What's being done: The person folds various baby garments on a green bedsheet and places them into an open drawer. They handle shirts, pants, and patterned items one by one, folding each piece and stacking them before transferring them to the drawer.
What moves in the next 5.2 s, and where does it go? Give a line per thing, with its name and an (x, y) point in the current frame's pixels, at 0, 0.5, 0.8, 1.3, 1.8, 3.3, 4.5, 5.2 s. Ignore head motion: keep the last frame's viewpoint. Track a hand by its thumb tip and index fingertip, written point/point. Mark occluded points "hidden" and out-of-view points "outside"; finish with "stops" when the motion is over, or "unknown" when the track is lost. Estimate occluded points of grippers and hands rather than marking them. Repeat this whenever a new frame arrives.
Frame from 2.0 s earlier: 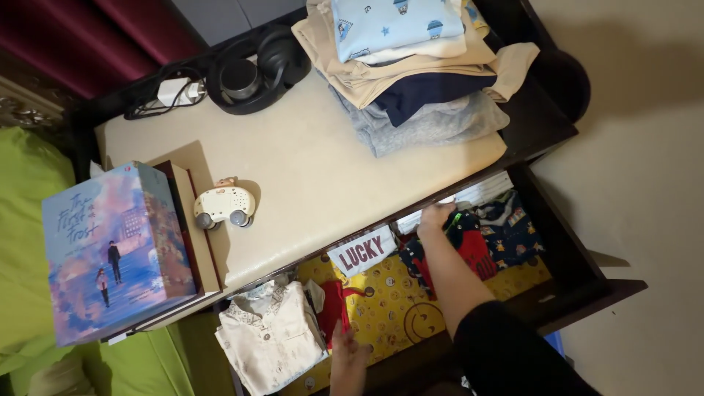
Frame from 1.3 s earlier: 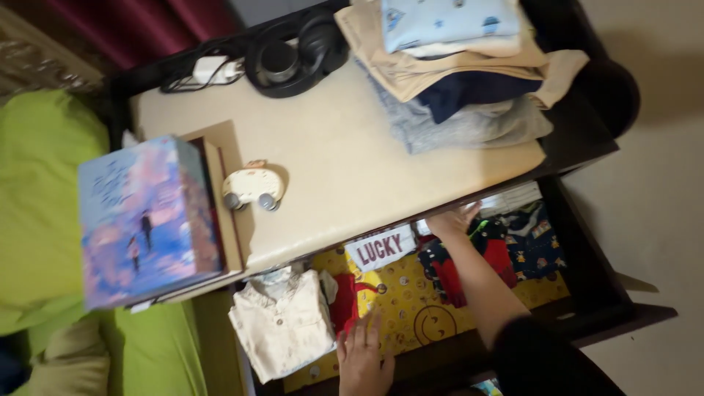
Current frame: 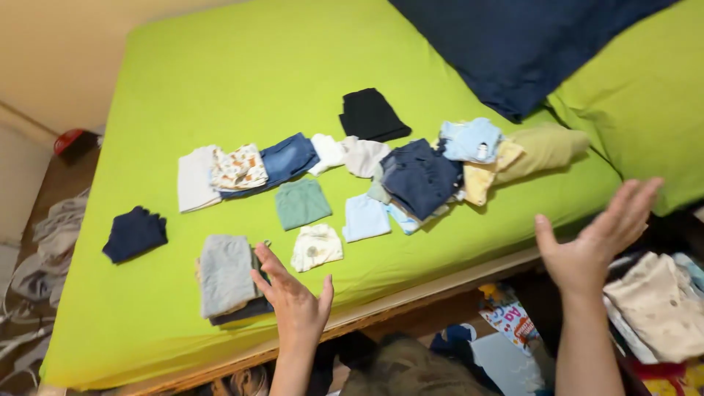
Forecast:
dark blue button shirt: (420, 176) (420, 176) (416, 145) (406, 118) (412, 138) (304, 165) (304, 156) (304, 156)
sage green onesie: (380, 189) (380, 189) (381, 167) (381, 142) (382, 155) (317, 182) (316, 178) (307, 159)
left hand: (329, 271)/(267, 253) (321, 254)/(322, 241) (344, 194)/(345, 185) (365, 168)/(368, 163) (348, 174)/(353, 169) (320, 218)/(324, 217) (328, 235)/(309, 228) (308, 207)/(285, 203)
right hand: (542, 219)/(623, 185) (447, 179)/(446, 185) (435, 148)/(429, 153) (422, 132)/(428, 132) (421, 151)/(425, 152) (369, 211)/(364, 198) (364, 201)/(372, 196) (318, 227)/(310, 211)

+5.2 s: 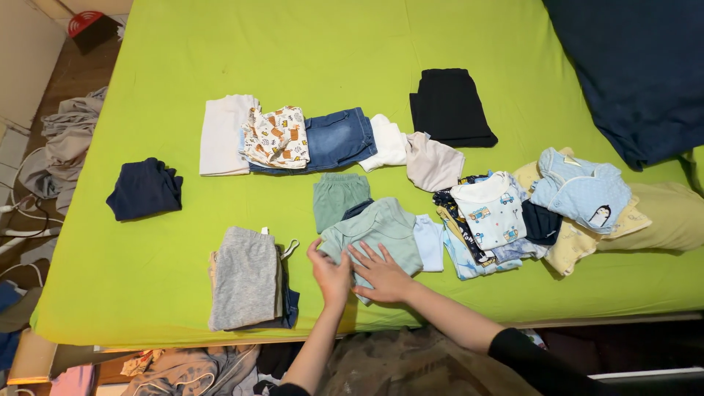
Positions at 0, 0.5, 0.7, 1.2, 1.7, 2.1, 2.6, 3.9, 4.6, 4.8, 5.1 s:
sage green onesie: (374, 242) (377, 239) (377, 231) (385, 227) (389, 217) (399, 210) (398, 198) stops
white vehicle-print shirt: (491, 210) (491, 210) (491, 210) (491, 210) (491, 210) (482, 206) (439, 183) (380, 254) (391, 260) (381, 272) (381, 272)
dark Batman-print garment: (460, 225) (460, 225) (460, 225) (460, 225) (460, 225) (460, 225) hidden (467, 228) (500, 143) (480, 140) (375, 220)
yellow polo-logo shirt: hidden hidden hidden hidden hidden hidden hidden (456, 233) (487, 184) (455, 187) (381, 268)
left hand: (347, 254)/(320, 241) (369, 266)/(367, 243) (372, 269)/(368, 242) (370, 271)/(370, 247) (368, 265)/(368, 244) (366, 256)/(368, 241) (373, 237)/(370, 223) (356, 246)/(333, 226) (378, 246)/(372, 226) (397, 238)/(396, 213) (368, 226)/(380, 218)
right hand: (357, 291)/(349, 263) (404, 231)/(416, 214) (395, 233)/(392, 210) (405, 226)/(403, 211) (385, 263)/(375, 237) (476, 236)/(488, 213) (465, 195)/(455, 191) (477, 268)/(481, 234) (527, 159)/(526, 160) (474, 159)/(476, 163) (373, 254)/(363, 231)

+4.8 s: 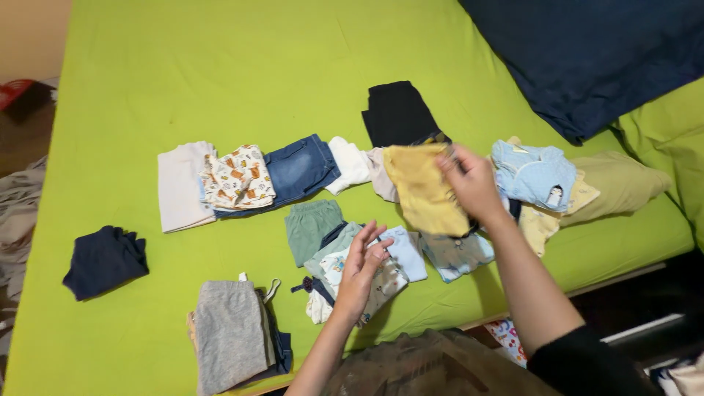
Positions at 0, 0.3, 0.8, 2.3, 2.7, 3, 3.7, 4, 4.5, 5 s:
dark blue button shirt: (332, 234) hidden hidden hidden hidden hidden hidden (394, 221) (399, 221) (390, 231)
sage green onesie: (332, 251) (332, 251) (332, 251) (332, 251) (332, 251) (356, 243) (390, 233) (400, 230) (403, 234) (406, 241)
white vehicle-print shirt: (374, 277) (374, 277) (374, 277) (374, 277) (374, 277) (379, 274) (389, 270) (393, 268) (384, 267) (347, 246)
dark Batman-print garment: (438, 143) (355, 239) (341, 219) (314, 254) (305, 254) (353, 251) (363, 252) (355, 255) (352, 247) (323, 247)
yellow polo-logo shirt: (426, 189) (370, 284) (315, 250) (119, 239) (119, 239) (119, 239) (119, 239) (119, 239) (119, 239) hidden
left hand: (379, 252)/(374, 226) (349, 245)/(360, 234) (297, 247)/(304, 236) (286, 237)/(308, 233) (297, 242)/(312, 235) (376, 233)/(353, 208) (396, 299)/(377, 258) (366, 244)/(344, 234) (371, 230)/(344, 230) (348, 226)/(338, 225)
right hand: (437, 160)/(439, 164) (358, 273)/(345, 252) (356, 212)/(352, 205) (345, 300)/(322, 297) (342, 310)/(320, 263) (385, 271)/(380, 269) (387, 273)/(383, 273) (372, 270)/(388, 255) (359, 280)/(389, 270) (339, 280)/(352, 246)

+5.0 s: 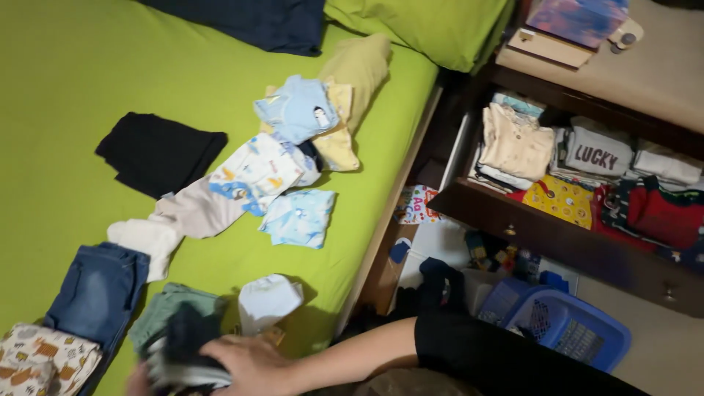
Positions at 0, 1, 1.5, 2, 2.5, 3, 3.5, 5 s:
dark blue button shirt: (192, 333) (519, 162) (598, 116) (621, 125) (593, 125) (594, 134) (596, 134) hidden
sage green onesie: (181, 361) (536, 218) (589, 158) (623, 154) hidden hidden hidden hidden
left hand: (177, 342)/(179, 338) (452, 172)/(467, 175) (558, 102)/(571, 114) (619, 106)/(603, 123) (579, 127)/(545, 122) (591, 143)/(599, 113) (584, 150)/(592, 124) (364, 306)/(321, 294)
right hand: (218, 395)/(203, 350) (611, 178)/(617, 152) (641, 124)/(627, 122) (649, 129)/(636, 130) (623, 134)/(642, 125) (595, 157)/(613, 117) (588, 156)/(592, 125) (340, 231)/(338, 208)

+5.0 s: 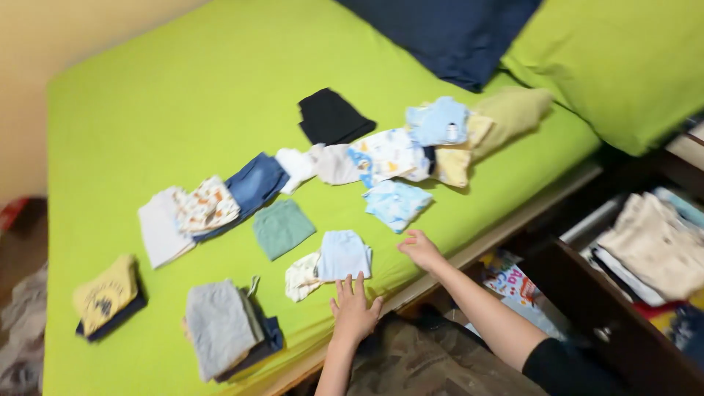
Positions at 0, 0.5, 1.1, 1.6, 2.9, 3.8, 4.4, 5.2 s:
light blue patterned shirt: (397, 205) (396, 193) (332, 187) (332, 187) (332, 187) hidden hidden hidden
white printed shirt with blue collar: (385, 155) (385, 155) (382, 141) (371, 141) (310, 165) stops
blue and white floral garment: (418, 167) (418, 167) (418, 167) (418, 167) (401, 164) (330, 206) (332, 206) (334, 211)
navy baby hat: (430, 160) (430, 160) (430, 160) (430, 160) (430, 160) (419, 156) (350, 183) (378, 156)
pale blue shorts: (344, 255) (345, 240) (349, 252) stops
left hand: (380, 301)/(359, 273) (357, 254)/(334, 237) (340, 209)/(312, 200) (319, 203)/(294, 190) (319, 214)/(295, 200) (305, 211)/(299, 199) (310, 201)/(302, 185) (311, 226)/(302, 209)
right hand: (398, 245)/(409, 230) (396, 197)/(400, 195) (377, 161)/(385, 140) (375, 140)/(397, 108) (405, 178)/(429, 185) (411, 159)/(436, 151) (343, 197)/(343, 191) (378, 161)/(369, 144)

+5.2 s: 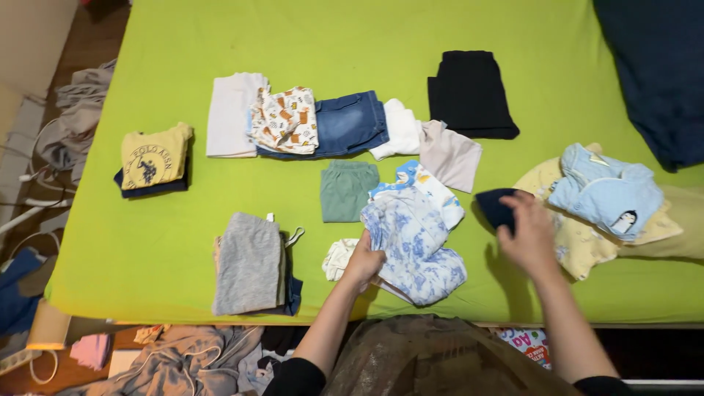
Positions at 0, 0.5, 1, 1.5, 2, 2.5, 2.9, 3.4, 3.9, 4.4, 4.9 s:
white printed shirt with blue collar: (427, 187) (427, 187) (427, 187) (427, 187) (427, 187) (427, 187) (427, 187) (415, 195) (420, 202) stops
blue and white floral garment: (412, 244) (405, 229) (401, 228) (361, 215) (304, 197) (332, 179) (446, 173) (484, 64) (465, 86) stops
pale beige folded garment: (450, 155) (450, 155) (450, 155) (450, 155) (450, 155) (450, 155) (450, 155) (450, 155) (446, 145) (354, 183) (215, 137)
left hand: (383, 258)/(381, 226) (359, 226)/(353, 197) (370, 219)/(359, 192) (318, 219)/(310, 186) (262, 218)/(263, 211) (310, 180)/(305, 165) (411, 205)/(411, 193) (391, 197)/(377, 185) (393, 202)/(376, 190) (344, 187)/(358, 184) (185, 129)/(195, 111)
right hand: (504, 228)/(507, 203) (463, 249)/(466, 246) (423, 229)/(417, 222) (397, 212)/(396, 192) (357, 190)/(363, 155) (359, 204)/(337, 225) (458, 174)/(449, 167) (505, 83)/(499, 79) (452, 142)/(467, 142) (371, 227)/(349, 200) (326, 226)/(312, 213)

